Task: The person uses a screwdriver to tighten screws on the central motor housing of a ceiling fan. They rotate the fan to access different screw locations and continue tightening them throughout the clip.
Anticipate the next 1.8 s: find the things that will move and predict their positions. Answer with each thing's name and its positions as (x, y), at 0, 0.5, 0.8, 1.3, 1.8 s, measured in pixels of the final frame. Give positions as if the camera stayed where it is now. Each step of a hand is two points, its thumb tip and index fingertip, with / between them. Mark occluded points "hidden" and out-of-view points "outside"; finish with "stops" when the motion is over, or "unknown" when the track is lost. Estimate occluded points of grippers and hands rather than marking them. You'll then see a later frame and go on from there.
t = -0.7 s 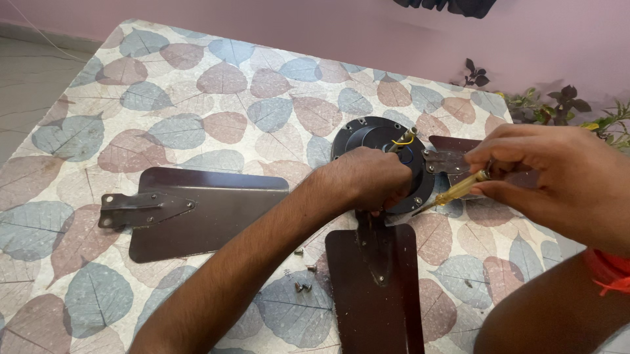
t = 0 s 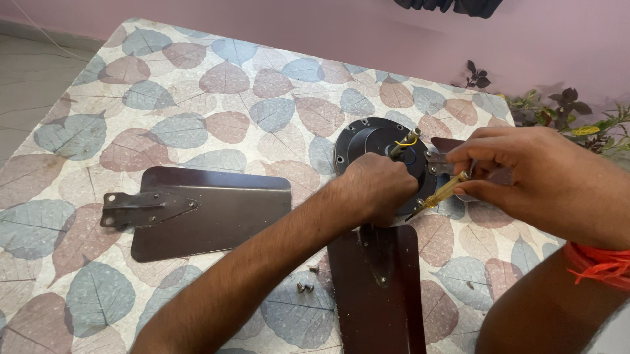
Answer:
left hand: (382, 212)/(381, 201) (386, 217)/(385, 203) (381, 212)/(383, 199) (382, 210)/(384, 200) (376, 188)/(379, 186)

